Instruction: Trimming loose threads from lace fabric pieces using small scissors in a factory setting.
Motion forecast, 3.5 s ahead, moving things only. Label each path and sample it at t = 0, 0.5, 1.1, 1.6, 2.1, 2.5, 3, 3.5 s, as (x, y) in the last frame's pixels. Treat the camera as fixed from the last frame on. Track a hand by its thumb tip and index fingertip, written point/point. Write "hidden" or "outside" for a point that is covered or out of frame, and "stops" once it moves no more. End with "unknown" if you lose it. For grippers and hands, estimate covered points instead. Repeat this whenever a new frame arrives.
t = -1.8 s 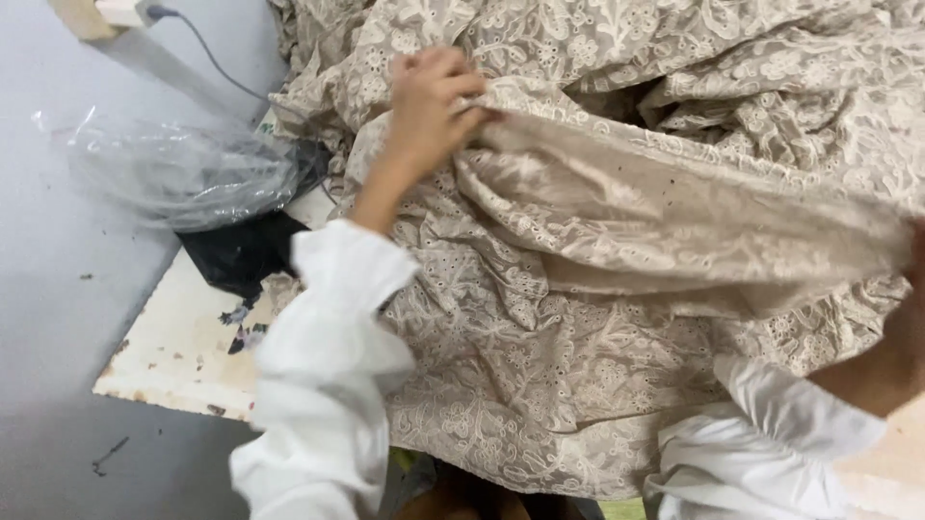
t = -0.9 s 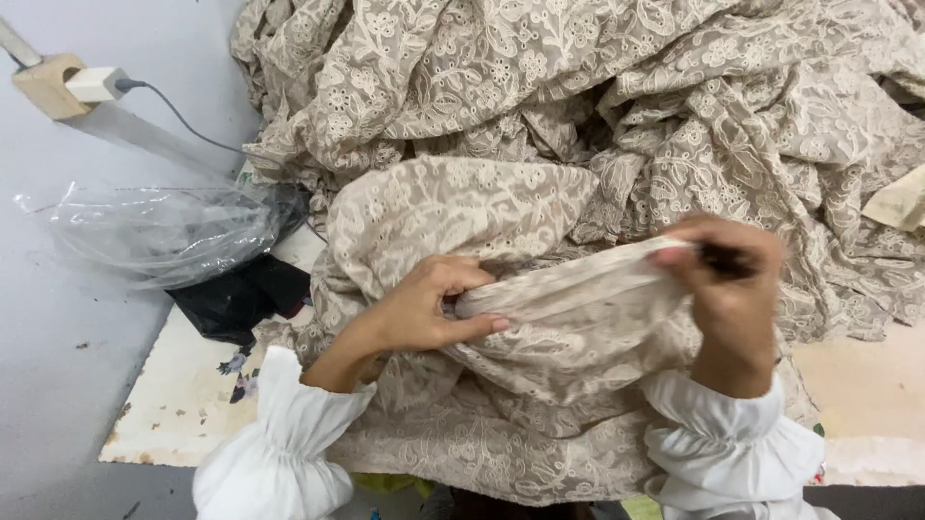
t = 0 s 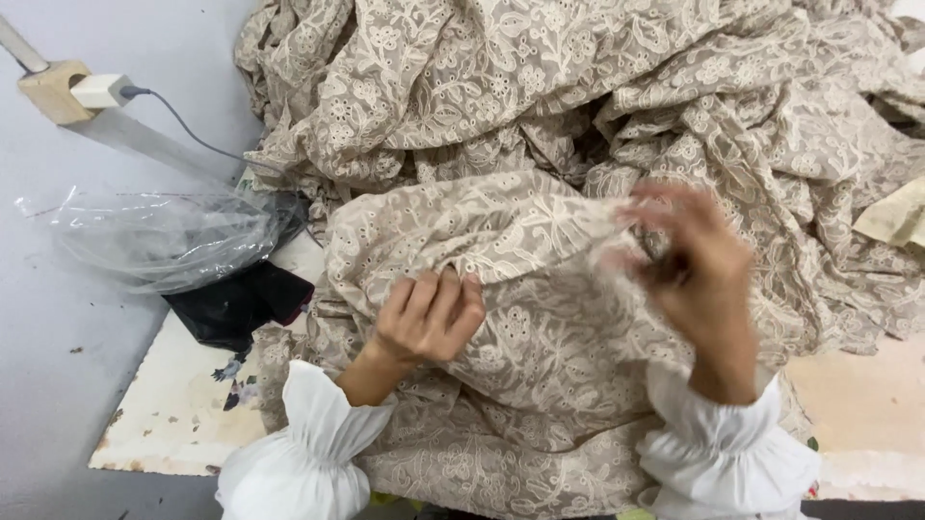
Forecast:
beige lace garment: (520, 332) (508, 350) (505, 276) (516, 306) (514, 330) (504, 328) (500, 326) (490, 325)
small dark thread snips: (669, 269) (619, 331) (719, 235) (772, 213) (724, 200) (605, 342) (608, 327) (569, 305)
left hand: (474, 278)/(463, 293) (538, 289)/(541, 275) (393, 175)/(395, 174) (535, 396)/(513, 318) (474, 335)/(486, 329) (533, 327)/(538, 316) (544, 337)/(551, 326) (530, 327)/(534, 316)
right hand: (609, 250)/(623, 212) (564, 306)/(560, 303) (698, 191)/(670, 198) (734, 180)/(726, 178) (690, 205)/(674, 189) (539, 365)/(539, 308) (572, 341)/(570, 318) (575, 314)/(580, 299)

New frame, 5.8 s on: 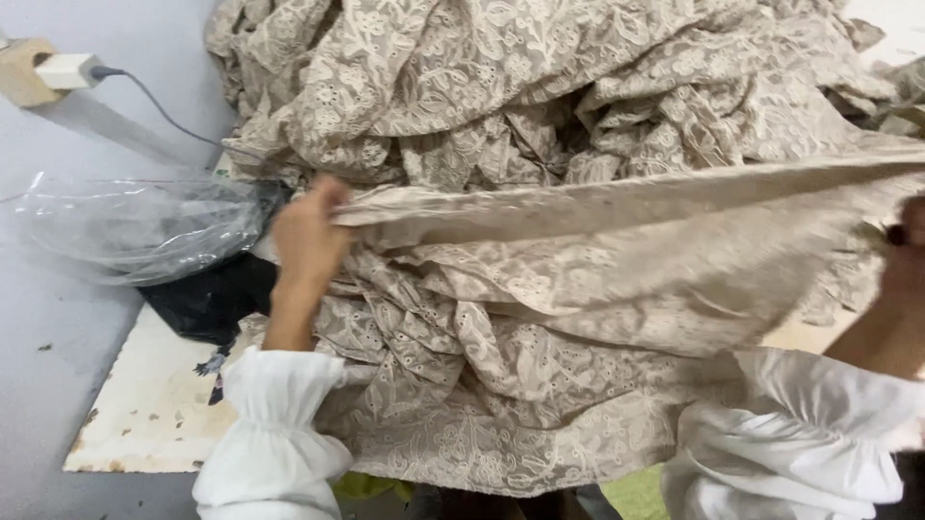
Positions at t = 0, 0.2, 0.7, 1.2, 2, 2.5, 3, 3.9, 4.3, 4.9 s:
beige lace garment: (549, 311) (536, 318) (526, 333) (505, 335) (516, 339) (510, 347) (496, 343) (516, 344) (543, 264) (501, 357)
small dark thread snips: (899, 234) (902, 276) (834, 339) (609, 360) (615, 339) (619, 326) (719, 316) (749, 325) hidden hidden
left hand: (333, 208)/(339, 192) (287, 287)/(282, 307) (375, 366)/(373, 375) (449, 315)/(449, 324) (402, 299)/(399, 286) (480, 330)/(491, 326) (423, 305)/(424, 301) (407, 310)/(370, 290) (321, 111)/(330, 68) (287, 373)/(287, 375)
right hand: outside/(913, 185) (860, 236)/(887, 254) (850, 299)/(859, 334) (560, 365)/(567, 354) (834, 251)/(835, 269) (583, 330)/(579, 267) (665, 291)/(673, 296) (726, 341)/(708, 308) (846, 231)/(829, 226) (694, 472)/(658, 448)

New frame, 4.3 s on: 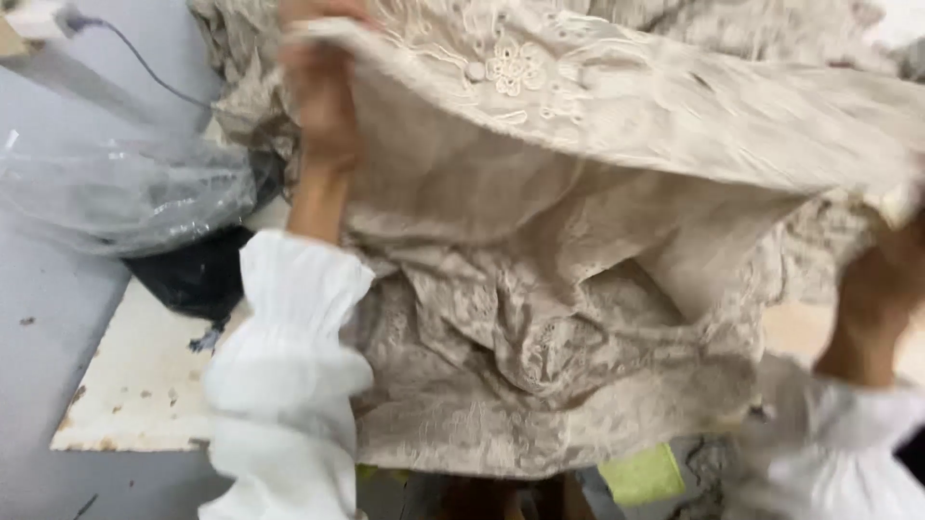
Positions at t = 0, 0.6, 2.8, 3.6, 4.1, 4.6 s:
beige lace garment: (556, 246) (507, 341) outside hidden hidden hidden
beige lace garment: (446, 69) (446, 69) (446, 69) (483, 22) (452, 159) (485, 237)
left hand: (336, 78)/(347, 32) (289, 355)/(288, 357) outside (481, 287)/(479, 274) (419, 271)/(366, 272) (485, 325)/(470, 300)
right hand: (851, 219)/(835, 213) (697, 454)/(661, 431) outside (512, 72)/(510, 53) (510, 364)/(504, 373) (502, 276)/(499, 252)

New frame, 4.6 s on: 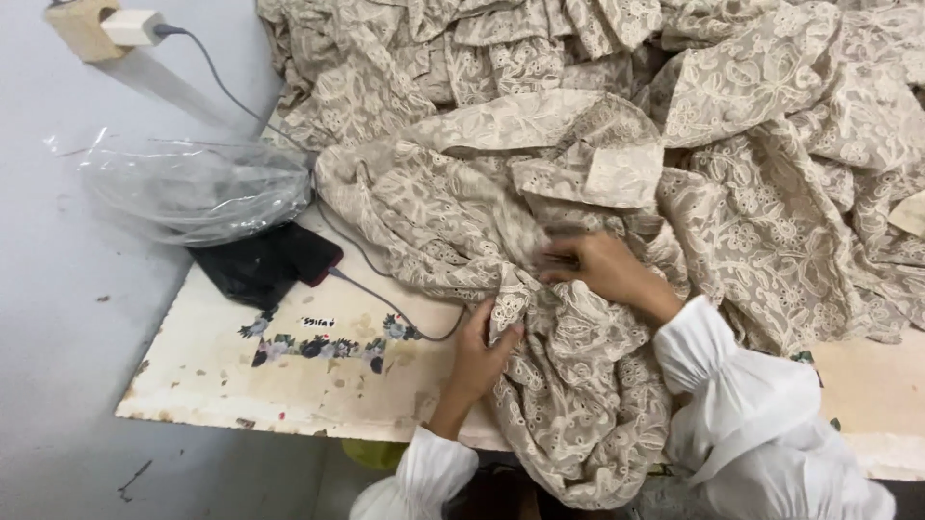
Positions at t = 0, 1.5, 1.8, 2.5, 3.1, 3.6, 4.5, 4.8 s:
beige lace garment: (520, 246) (537, 177) (510, 266) (527, 263) (543, 272) (534, 274) (538, 214) (528, 222)
small dark thread snips: hidden hidden hidden hidden hidden hidden (622, 254) (662, 245)
left hand: (515, 333)/(502, 306) (196, 60)/(109, 12) (208, 248)/(211, 251) (305, 148)/(310, 150) (436, 213)/(380, 138) (433, 316)/(432, 269) (508, 331)/(506, 285) (515, 392)/(510, 386)

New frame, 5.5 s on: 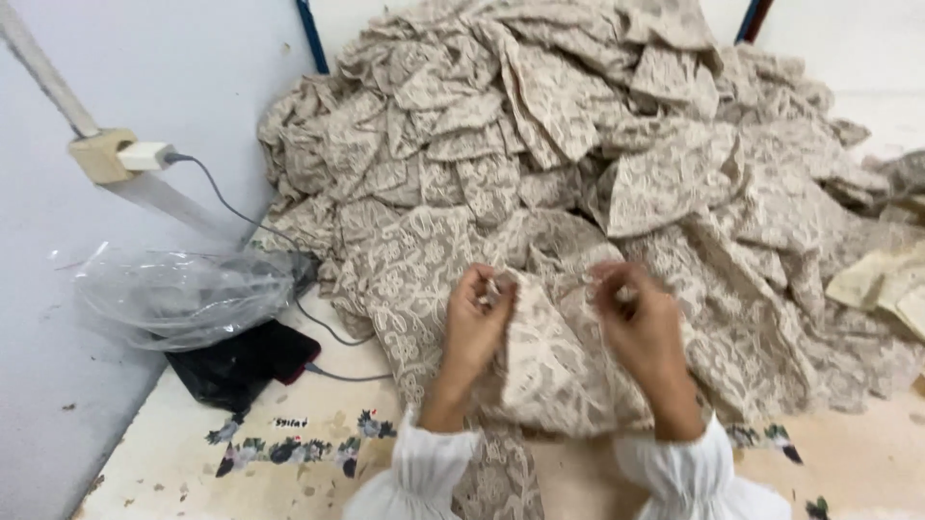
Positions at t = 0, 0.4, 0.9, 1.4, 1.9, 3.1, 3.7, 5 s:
beige lace garment: (506, 311) (499, 310) (486, 306) (505, 301) (504, 297) (510, 307) (492, 314) (479, 313)
small dark thread snips: (624, 299) (553, 346) (642, 305) (640, 333) (616, 335) (591, 409) (609, 389) (551, 382)
left hand: (509, 277)/(499, 280) (458, 281)/(442, 258) (530, 333)/(533, 335) (548, 342)/(563, 347) (535, 335)/(542, 351) (531, 384)/(562, 406) (506, 397)/(498, 451) (492, 395)/(499, 383)
right hand: (581, 306)/(580, 287) (540, 352)/(532, 340) (585, 307)/(590, 296) (577, 323)/(582, 326) (606, 342)/(620, 324) (565, 369)/(574, 355) (596, 417)/(587, 384) (537, 397)/(536, 382)

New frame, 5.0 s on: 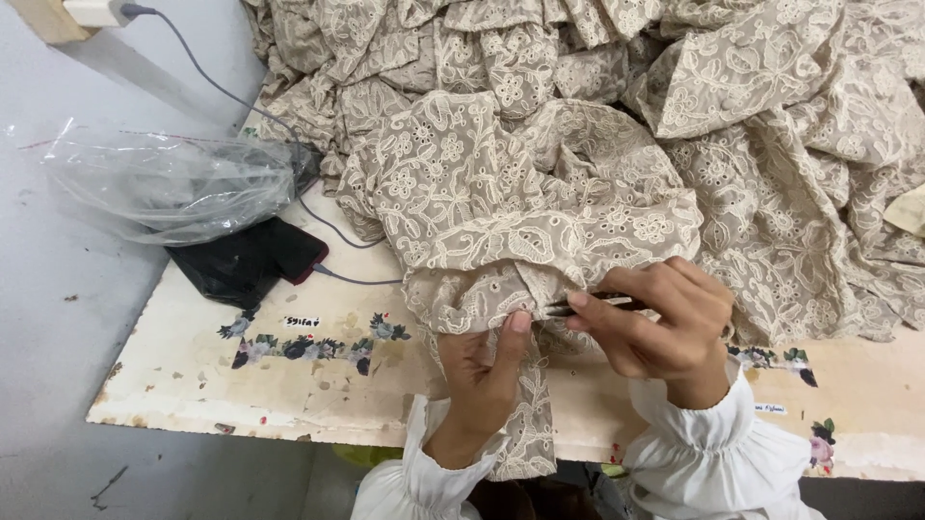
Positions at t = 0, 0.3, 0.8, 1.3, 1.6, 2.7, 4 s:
beige lace garment: (513, 224) (515, 224) (514, 222) (543, 231) (543, 229) (540, 240) (535, 249)
small dark thread snips: (593, 305) (586, 309) (612, 332) (697, 336) (738, 338) (723, 351) (584, 382)
left hand: (524, 316)/(533, 304) (529, 317)/(541, 311) (485, 274)/(473, 290) (504, 340)/(502, 320) (519, 323)/(527, 330) (514, 321)/(519, 323) (529, 359)/(535, 364)
right hand: (573, 320)/(575, 304) (572, 324)/(571, 309) (589, 298)/(590, 288) (718, 313)/(717, 301) (690, 346)/(701, 355) (715, 338)/(681, 367) (543, 385)/(555, 332)

